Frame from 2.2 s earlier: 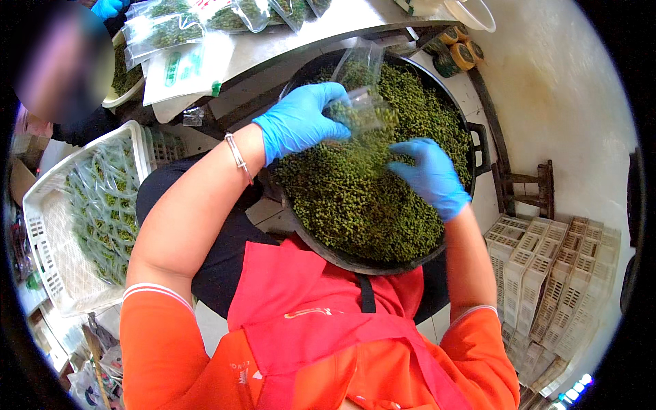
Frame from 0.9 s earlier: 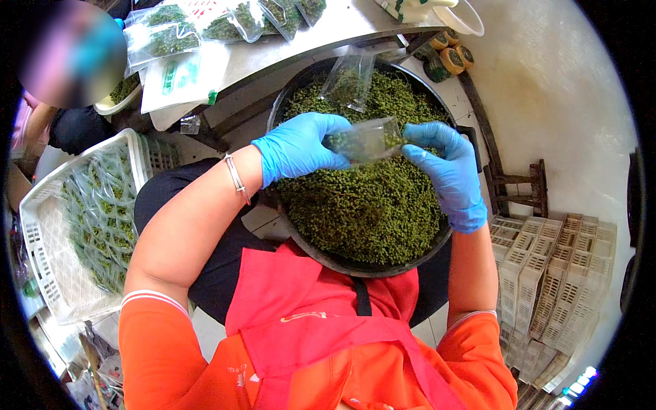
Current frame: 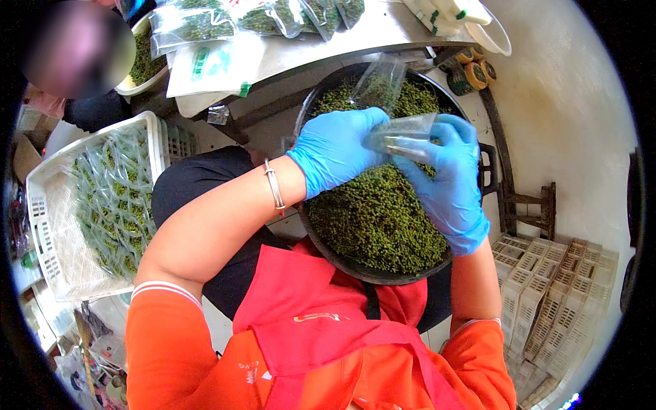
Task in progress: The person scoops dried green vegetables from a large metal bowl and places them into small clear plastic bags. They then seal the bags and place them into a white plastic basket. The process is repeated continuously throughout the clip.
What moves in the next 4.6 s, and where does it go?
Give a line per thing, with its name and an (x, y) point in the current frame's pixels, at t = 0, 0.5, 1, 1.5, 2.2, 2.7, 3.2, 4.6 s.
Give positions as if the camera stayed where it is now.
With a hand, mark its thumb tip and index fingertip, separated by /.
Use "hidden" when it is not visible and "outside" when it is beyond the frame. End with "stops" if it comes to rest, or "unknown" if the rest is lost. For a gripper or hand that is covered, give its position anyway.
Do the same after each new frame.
small clear plastic bag: (402, 137) (378, 102) (386, 100) stops
small clear plastic bag: hidden hidden (325, 77) (372, 109) (367, 158) (378, 151) (381, 153) (372, 162)
left hand: (385, 162)/(384, 137) (270, 53)/(242, 47) (322, 64)/(305, 64) (363, 96)/(370, 89) (371, 152)/(367, 147) (379, 158)/(375, 151) (389, 161)/(386, 155) (366, 152)/(358, 149)
right hand: (397, 161)/(392, 149) (397, 111)/(397, 101) (375, 123)/(373, 119) (313, 176)/(314, 141) (429, 188)/(421, 167) (392, 175)/(400, 156) (400, 175)/(409, 159) (360, 202)/(370, 169)

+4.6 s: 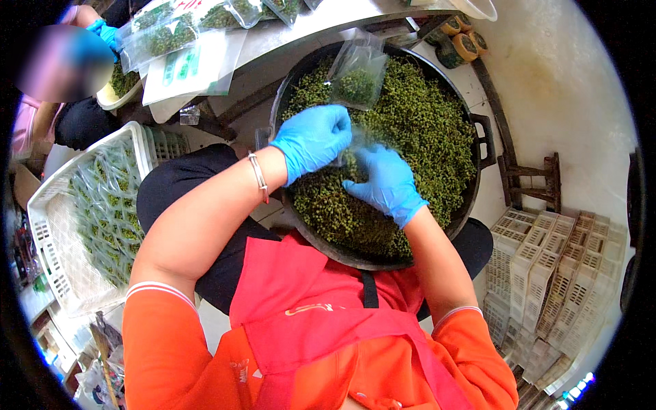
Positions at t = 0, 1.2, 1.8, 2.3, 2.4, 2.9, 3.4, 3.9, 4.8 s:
small clear plastic bag: (356, 143) (366, 128) (379, 149) (369, 132) (368, 138) (371, 132) (393, 124) (398, 134) (338, 83)
left hand: (348, 134)/(340, 132) (384, 167)/(385, 159) (365, 167)/(379, 127) (361, 158)/(368, 128) (361, 160)/(369, 135) (362, 150)/(370, 122) (371, 153)/(376, 118) (365, 140)/(369, 124) (240, 50)/(225, 58)
right hand: (349, 187)/(357, 151) (371, 147)/(376, 146) (388, 149)/(390, 136) (402, 155)/(405, 132) (398, 160)/(403, 144) (412, 169)/(417, 129) (405, 151)/(390, 135) (390, 144)/(384, 136) (378, 118)/(378, 92)

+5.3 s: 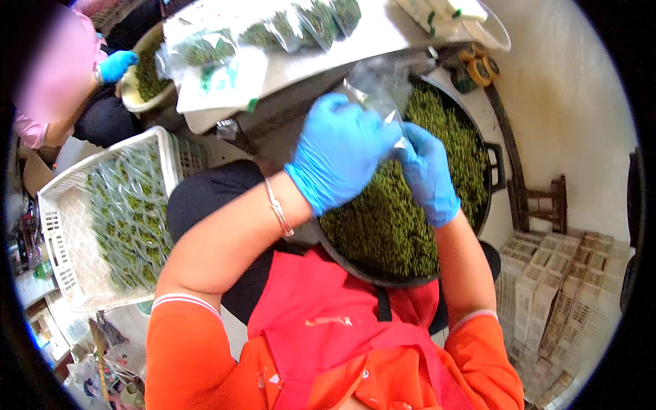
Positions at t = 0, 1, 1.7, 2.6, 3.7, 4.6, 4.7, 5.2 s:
small clear plastic bag: (381, 111) (375, 178) (387, 181) (405, 173) (393, 164) (381, 143) (375, 147) (392, 153)
left hand: (377, 143)/(382, 131) (378, 163)/(373, 162) (389, 169)/(387, 166) (409, 176)/(409, 154) (383, 194)/(387, 166) (365, 171)/(370, 138) (359, 173)/(365, 145) (387, 186)/(388, 161)
right hand: (383, 143)/(377, 135) (387, 212)/(387, 186) (399, 185)/(412, 167) (415, 182)/(413, 162) (417, 186)/(412, 169) (398, 198)/(396, 191) (417, 193)/(415, 185) (404, 178)/(396, 165)

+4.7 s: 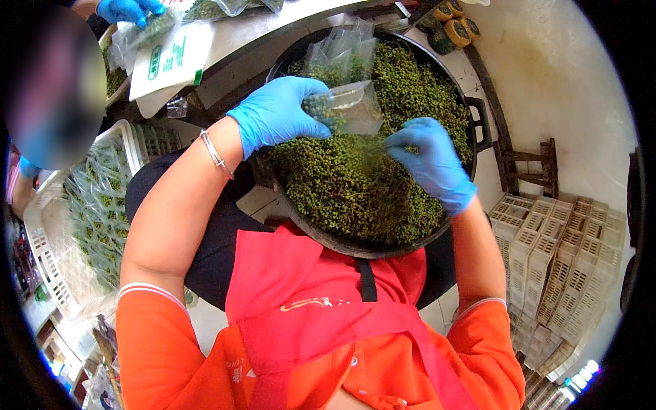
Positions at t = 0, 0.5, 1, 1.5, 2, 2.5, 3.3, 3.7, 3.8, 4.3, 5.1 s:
small clear plastic bag: (343, 109) (359, 111) (355, 73) (363, 78) stops
small clear plastic bag: hidden hidden hidden hidden (306, 63) (330, 124) (354, 139) (343, 128) (344, 128) (349, 115) (351, 142)
left hand: (324, 136)/(329, 105) (354, 147)/(355, 119) (211, 32)/(190, 39) (204, 45)/(192, 50) (293, 66)/(281, 65) (326, 110)/(320, 103) (353, 127)/(346, 123) (355, 132)/(349, 126) (354, 129)/(351, 123) (366, 149)/(366, 136) (361, 158)/(367, 131)
right hand: (392, 153)/(389, 145) (370, 135)/(359, 121) (374, 75)/(374, 60) (341, 188)/(335, 159) (360, 133)/(361, 104) (355, 192)/(348, 142) (373, 151)/(375, 125) (366, 155)/(385, 118) (364, 154)/(380, 125) (369, 142)/(374, 134) (397, 141)/(400, 113)

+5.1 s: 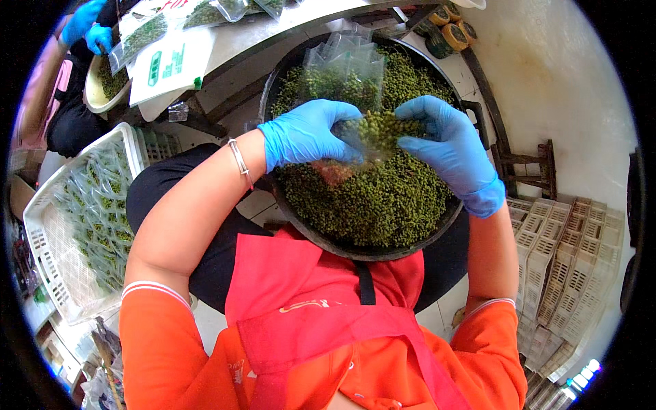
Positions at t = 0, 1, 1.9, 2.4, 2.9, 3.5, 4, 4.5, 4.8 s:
small clear plastic bag: (351, 147) (371, 137) (336, 96) stops
small clear plastic bag: hidden hidden hidden (236, 41) (322, 108) (347, 149) (351, 151) (344, 140) (339, 135)
left hand: (360, 162)/(366, 136) (361, 165)/(369, 131) (227, 40)/(209, 37) (256, 42)/(236, 51) (313, 78)/(307, 67) (343, 131)/(338, 128) (349, 138)/(348, 135) (356, 146)/(357, 131) (374, 174)/(379, 144)
right hand: (395, 145)/(398, 118) (364, 165)/(355, 146) (351, 100)/(346, 84) (352, 137)/(349, 121) (311, 188)/(305, 148) (369, 174)/(366, 143) (371, 162)/(368, 128) (374, 152)/(385, 129) (367, 157)/(363, 145)

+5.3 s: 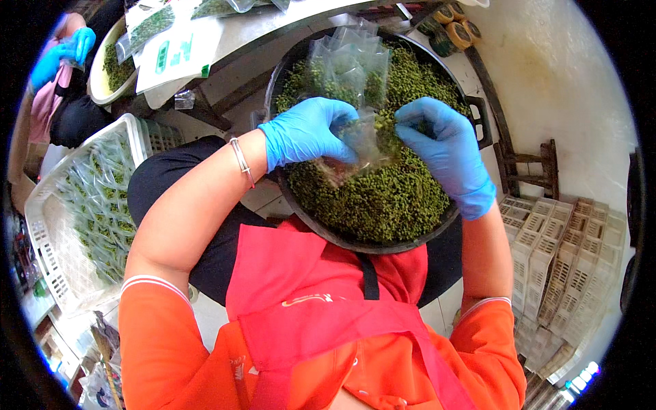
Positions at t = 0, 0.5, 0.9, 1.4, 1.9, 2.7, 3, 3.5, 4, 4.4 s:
small clear plastic bag: (354, 147) (360, 120) (361, 131) (381, 103) stops
small clear plastic bag: hidden hidden hidden hidden hidden (320, 95) (344, 140) (363, 148) (359, 152) (345, 138)
left hand: (354, 162)/(360, 137) (355, 142)/(359, 109) (349, 162)/(355, 138) (245, 27)/(229, 23) (221, 24)/(205, 39) (318, 75)/(321, 75) (342, 125)/(336, 126) (356, 141)/(351, 138) (354, 139)/(350, 129) (366, 166)/(366, 146)
right hand: (396, 136)/(393, 121) (377, 151)/(378, 124) (377, 148)/(371, 135) (399, 110)/(395, 98) (374, 133)/(375, 121) (346, 189)/(341, 168) (369, 174)/(370, 151) (381, 163)/(377, 139) (370, 160)/(379, 136) (371, 158)/(375, 150)

